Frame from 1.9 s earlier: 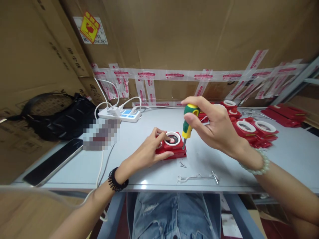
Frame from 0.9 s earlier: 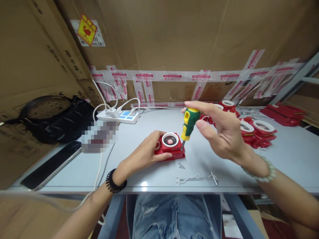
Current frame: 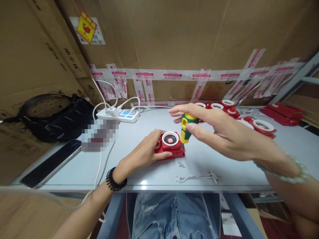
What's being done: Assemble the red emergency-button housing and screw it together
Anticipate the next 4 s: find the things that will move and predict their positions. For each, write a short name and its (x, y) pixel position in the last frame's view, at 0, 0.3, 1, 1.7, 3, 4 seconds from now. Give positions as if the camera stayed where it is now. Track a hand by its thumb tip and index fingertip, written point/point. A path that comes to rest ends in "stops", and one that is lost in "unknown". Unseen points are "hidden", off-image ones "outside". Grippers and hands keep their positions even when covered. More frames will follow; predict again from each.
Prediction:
right hand: (186, 128)/(170, 118) (173, 107)/(179, 109) (182, 117)/(178, 115) (180, 115)/(171, 113) (188, 130)/(173, 120) (177, 123)/(187, 118)

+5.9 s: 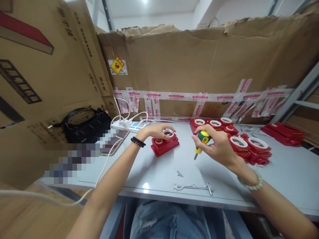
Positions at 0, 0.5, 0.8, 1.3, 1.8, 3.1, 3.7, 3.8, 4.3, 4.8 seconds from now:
green and yellow screwdriver: (201, 143) (197, 141) (198, 142) (198, 143) (197, 145) (192, 132) (185, 132) (185, 132) (172, 136) (175, 135)
red emergency-button housing: (165, 143) (166, 149) (165, 150) (163, 151) stops
small silver screw: (179, 173) (179, 173) (179, 173) (179, 173) (179, 173) (176, 155) (174, 153) (174, 153) (173, 155) hidden
left hand: (169, 138)/(176, 132) (172, 134)/(162, 127) (164, 154)/(171, 139) (168, 153)/(171, 142) (169, 156)/(170, 146) stops
right hand: (194, 137)/(197, 135) (191, 137)/(193, 134) (191, 136)/(194, 134) (194, 135)/(197, 134) (191, 135)/(195, 134) (189, 119)/(193, 121) (182, 121)/(186, 121) (182, 121)/(185, 122) (168, 126)/(166, 126) (172, 125)/(169, 118)

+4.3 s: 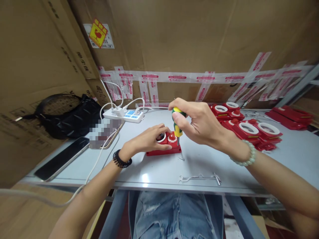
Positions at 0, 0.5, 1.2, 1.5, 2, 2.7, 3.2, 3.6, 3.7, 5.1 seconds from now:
green and yellow screwdriver: (178, 125) (181, 123) (183, 123) (184, 123) (184, 123) (176, 127) (181, 125) (181, 124) (182, 124) (186, 124)
right hand: (173, 113)/(170, 113) (178, 111)/(172, 103) (173, 107)/(180, 108) (170, 111)/(182, 115) (174, 102)/(182, 110) (168, 120)/(169, 116) (181, 119)/(166, 106) (170, 108)/(183, 111) (173, 109)/(176, 108) (175, 108)/(189, 115)

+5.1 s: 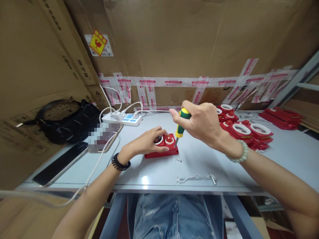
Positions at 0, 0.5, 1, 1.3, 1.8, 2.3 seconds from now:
green and yellow screwdriver: (181, 126) (204, 148) (200, 146) (204, 140) (192, 115) (189, 117)
small silver screw: (179, 161) (179, 161) (178, 159) (183, 158) (173, 135) (172, 136)
right hand: (170, 111)/(184, 117) (207, 133)/(209, 137) (206, 134)/(206, 137) (210, 127)/(210, 131) (197, 100)/(198, 108) (190, 103)/(192, 110)

